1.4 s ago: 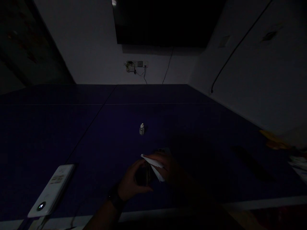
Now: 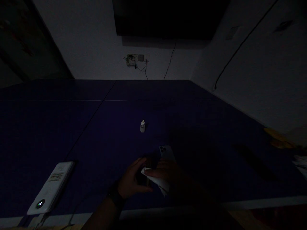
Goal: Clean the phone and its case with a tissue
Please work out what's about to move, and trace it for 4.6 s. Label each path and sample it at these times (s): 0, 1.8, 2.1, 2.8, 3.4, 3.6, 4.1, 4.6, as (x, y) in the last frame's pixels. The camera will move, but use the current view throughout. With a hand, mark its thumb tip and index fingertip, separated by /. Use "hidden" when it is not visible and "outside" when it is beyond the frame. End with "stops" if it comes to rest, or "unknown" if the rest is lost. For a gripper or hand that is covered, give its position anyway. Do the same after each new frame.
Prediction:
white tissue: (156, 180) (158, 179) (157, 170) (149, 160) (150, 157) (151, 157) (149, 163) (149, 163)
patterned phone case: (145, 174) (145, 171) (148, 172) (152, 182) (146, 181) (146, 180) (147, 182) (149, 183)
left hand: (152, 195)/(148, 160) (151, 188)/(146, 157) (152, 177)/(144, 151) (157, 181)/(152, 159) (150, 221)/(139, 156) (150, 219)/(140, 157) (152, 216)/(143, 156) (145, 208)/(150, 192)
right hand: (156, 188)/(142, 173) (159, 184)/(145, 174) (158, 173)/(147, 159) (142, 162)/(143, 159) (142, 155)/(142, 150) (145, 153)/(144, 149) (150, 165)/(140, 156) (149, 166)/(140, 158)

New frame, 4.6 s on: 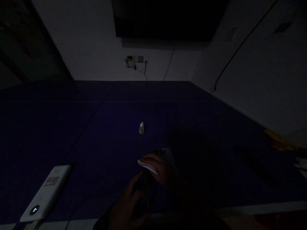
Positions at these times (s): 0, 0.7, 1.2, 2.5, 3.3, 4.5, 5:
white tissue: (148, 167) (153, 163) (154, 165) (151, 165) (152, 166) (148, 184) (151, 180)
patterned phone case: (148, 187) (150, 184) (150, 185) (150, 186) (150, 186) (150, 179) (150, 180)
left hand: (144, 214)/(148, 197) (146, 211)/(152, 204) (145, 213)/(150, 209) (148, 211)/(153, 194) (150, 212)/(153, 196) stops
right hand: (148, 169)/(139, 161) (156, 162)/(144, 158) (159, 170)/(145, 157) (155, 170)/(142, 165) (156, 170)/(145, 165) (154, 196)/(141, 188) (155, 196)/(142, 188)

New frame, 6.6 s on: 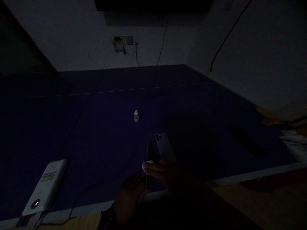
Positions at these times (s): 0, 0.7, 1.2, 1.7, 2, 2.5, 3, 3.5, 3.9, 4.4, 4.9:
white tissue: (147, 166) (152, 170) (155, 160) (143, 171) (143, 164) (146, 169) (145, 166) (151, 170) (150, 173) (148, 166) (150, 169)
patterned phone case: (148, 163) (146, 183) (143, 171) (144, 172) (144, 175) (144, 175) (145, 175) (147, 175) (146, 175) (145, 175) (144, 174)
left hand: (149, 192)/(151, 180) (151, 215)/(139, 170) (152, 201)/(146, 156) (155, 195)/(147, 158) (154, 198)/(148, 159) (154, 200)/(148, 160) (155, 200)/(147, 159) (156, 201)/(148, 159) (154, 202)/(148, 160) (154, 201)/(147, 156) (155, 200)/(149, 160)
right hand: (154, 184)/(141, 176) (150, 167)/(141, 167) (152, 158)/(146, 150) (149, 179)/(135, 175) (148, 172)/(135, 167) (153, 178)/(138, 172) (152, 174)/(137, 166) (152, 166)/(141, 161) (151, 169)/(139, 162) (150, 170)/(141, 157) (151, 167)/(140, 159)

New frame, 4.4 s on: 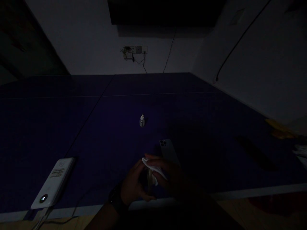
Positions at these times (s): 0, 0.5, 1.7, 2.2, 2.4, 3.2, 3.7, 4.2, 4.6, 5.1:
white tissue: (153, 170) (155, 173) (150, 182) (150, 174) (149, 174) (156, 178) (154, 172) (151, 173) (151, 183) (152, 169)
left hand: (157, 207)/(152, 161) (158, 206)/(153, 164) (158, 197)/(152, 171) (158, 199)/(153, 169) (158, 198)/(152, 167) (159, 205)/(154, 166) (160, 206)/(154, 165) (159, 204)/(154, 168) (158, 192)/(154, 169) (158, 193)/(154, 168)
right hand: (155, 175)/(146, 160) (156, 171)/(145, 163) (159, 193)/(143, 192) (157, 197)/(142, 192) (158, 192)/(143, 186) (158, 174)/(147, 168) (157, 170)/(148, 161) (158, 186)/(144, 175) (157, 202)/(144, 193) (158, 196)/(143, 187)

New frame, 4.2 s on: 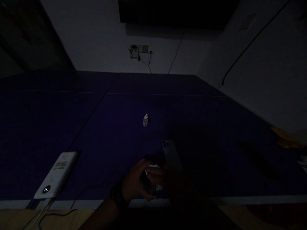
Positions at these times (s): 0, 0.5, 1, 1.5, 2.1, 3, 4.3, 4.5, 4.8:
white tissue: (153, 172) (153, 182) (154, 169) (153, 171) (164, 174) (153, 169) (174, 165) (178, 162) (196, 154)
patterned phone case: (151, 179) (151, 174) (151, 177) (150, 175) (152, 173) (144, 167) (119, 136) (118, 137) (118, 141)
left hand: (160, 203)/(155, 168) (159, 192)/(156, 168) (159, 193)/(155, 168) (159, 196)/(154, 163) (160, 185)/(153, 163) (146, 175)/(139, 164) (127, 138)/(114, 139) (127, 138)/(113, 140) (140, 147)/(132, 139)
right hand: (160, 186)/(147, 174) (159, 201)/(145, 192) (160, 196)/(146, 186) (162, 192)/(147, 181) (173, 190)/(158, 180) (157, 175)/(147, 169) (181, 170)/(171, 161) (185, 167)/(176, 157) (200, 155)/(194, 146)

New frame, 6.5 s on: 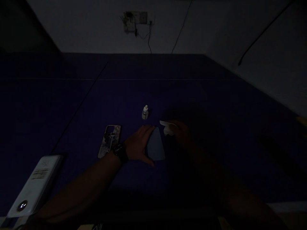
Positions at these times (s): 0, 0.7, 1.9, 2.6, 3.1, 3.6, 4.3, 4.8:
white tissue: (167, 127) (167, 130) (167, 132) (173, 128) (175, 126) (174, 126) (173, 128) (162, 135)
blue smartphone: (155, 144) (157, 147) (159, 149) (161, 143) (158, 140) (157, 151) stops
left hand: (156, 168)/(155, 128) (157, 171)/(155, 127) (157, 172)/(159, 130) (165, 149)/(158, 130) (158, 142)/(157, 137) (154, 142)/(157, 143) (151, 148)/(151, 139) (153, 174)/(150, 130)
right hand: (169, 125)/(164, 124) (168, 130)/(163, 124) (170, 136)/(160, 130) (174, 130)/(166, 125) (175, 127)/(168, 123) (175, 128)/(168, 124) (174, 129)/(166, 126) (167, 137)/(155, 133)

